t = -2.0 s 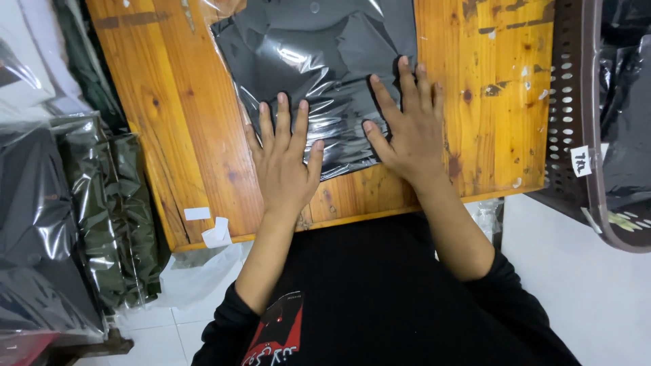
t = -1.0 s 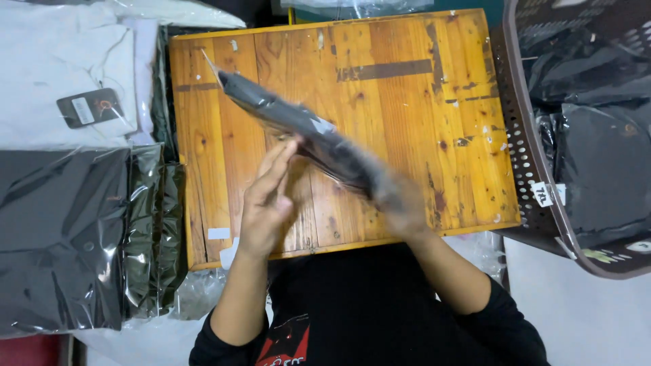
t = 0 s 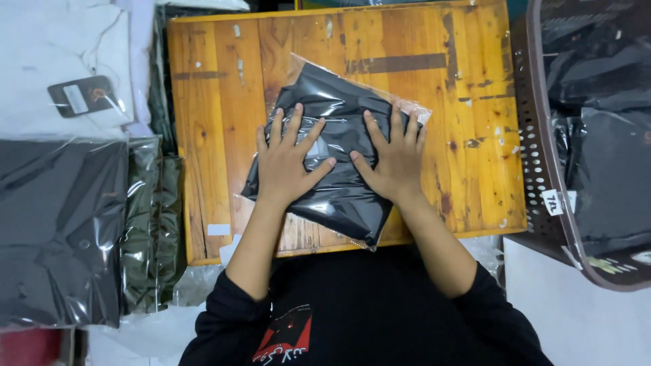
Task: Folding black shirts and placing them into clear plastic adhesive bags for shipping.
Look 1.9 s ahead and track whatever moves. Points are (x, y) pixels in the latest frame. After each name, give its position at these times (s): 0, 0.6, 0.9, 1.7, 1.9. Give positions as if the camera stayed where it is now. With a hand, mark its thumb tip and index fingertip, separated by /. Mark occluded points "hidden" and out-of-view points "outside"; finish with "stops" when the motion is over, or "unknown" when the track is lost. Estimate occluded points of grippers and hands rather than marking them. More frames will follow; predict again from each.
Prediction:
left hand: (334, 162)/(325, 122) (349, 111)/(341, 71) (351, 109)/(339, 71) (275, 131)/(266, 124) (279, 136)/(269, 130)
right hand: (353, 155)/(366, 113) (353, 135)/(376, 95) (352, 133)/(372, 96) (393, 171)/(412, 146) (401, 166)/(424, 140)

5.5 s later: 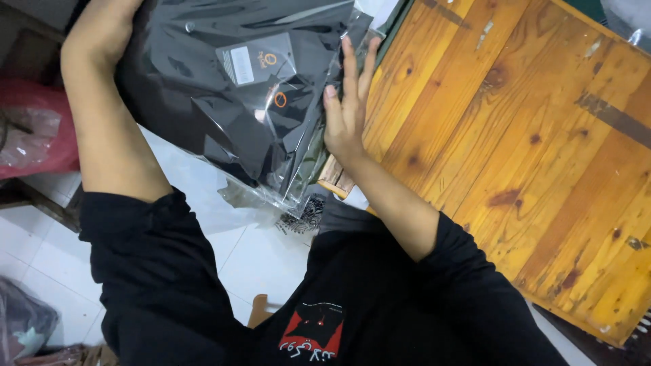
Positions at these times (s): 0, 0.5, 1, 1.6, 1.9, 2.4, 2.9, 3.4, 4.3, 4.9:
black shirt packed in clear plastic: (239, 86) (242, 74) stops
folded black shirt with hang tag: outside outside outside outside outside outside outside (618, 274) (486, 215) (481, 212)
clear plastic bag with 6XL sticker: outside outside outside outside outside outside outside (604, 267) (475, 214) (471, 213)
left hand: outside (208, 47)/outside (373, 164)/(379, 114) (508, 158)/(515, 130) outside outside outside outside (508, 191)/(515, 169) (445, 161)/(455, 148)
right hand: (332, 83)/(348, 42) (457, 177)/(479, 145) (570, 252)/(616, 240) (635, 295)/(647, 285) outside outside outside outside (559, 261)/(555, 260) (561, 237)/(560, 232)

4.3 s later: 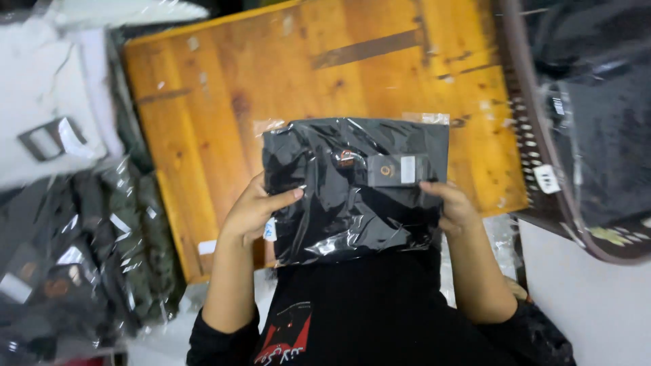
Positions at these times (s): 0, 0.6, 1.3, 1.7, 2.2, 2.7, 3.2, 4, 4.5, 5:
folded black shirt with hang tag: (356, 188) (347, 189) (335, 193) (327, 188) (331, 189) (331, 189) (373, 159) (383, 150) stops
clear plastic bag with 6XL sticker: (356, 188) (347, 189) (335, 193) (339, 186) (340, 187) (334, 188) (260, 192) (259, 166) (259, 148) (312, 128)
left hand: (303, 191)/(300, 167) (260, 196)/(267, 175) (259, 196)/(266, 176) (253, 194)/(261, 174) (245, 194)/(255, 174) (256, 196)/(260, 174) (184, 217)/(186, 183) unknown
right hand: (424, 184)/(422, 185) (398, 172)/(397, 167) (409, 168)/(400, 169) (443, 151)/(451, 125) (448, 157)/(440, 141) (392, 176)/(396, 155) (438, 135)/(447, 125) (450, 137)/(457, 123) (357, 212)/(361, 169) (363, 173)/(384, 124)

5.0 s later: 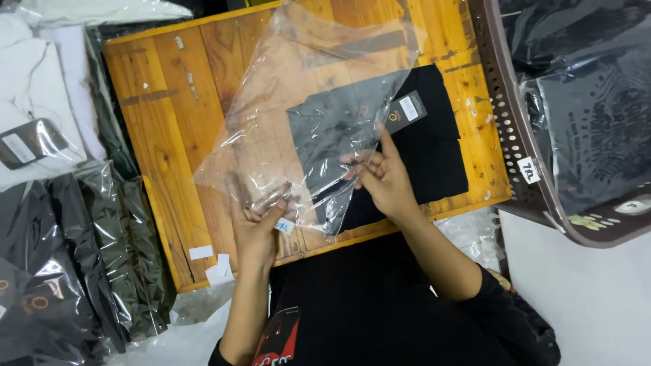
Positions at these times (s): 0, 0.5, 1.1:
clear plastic bag with 6XL sticker: (305, 127) (199, 128) (207, 125)
left hand: (282, 199)/(229, 169) (221, 201)/(152, 208) (308, 196)/(292, 180)
right hand: (357, 170)/(376, 122) (428, 141)/(443, 123) (433, 136)/(462, 117)

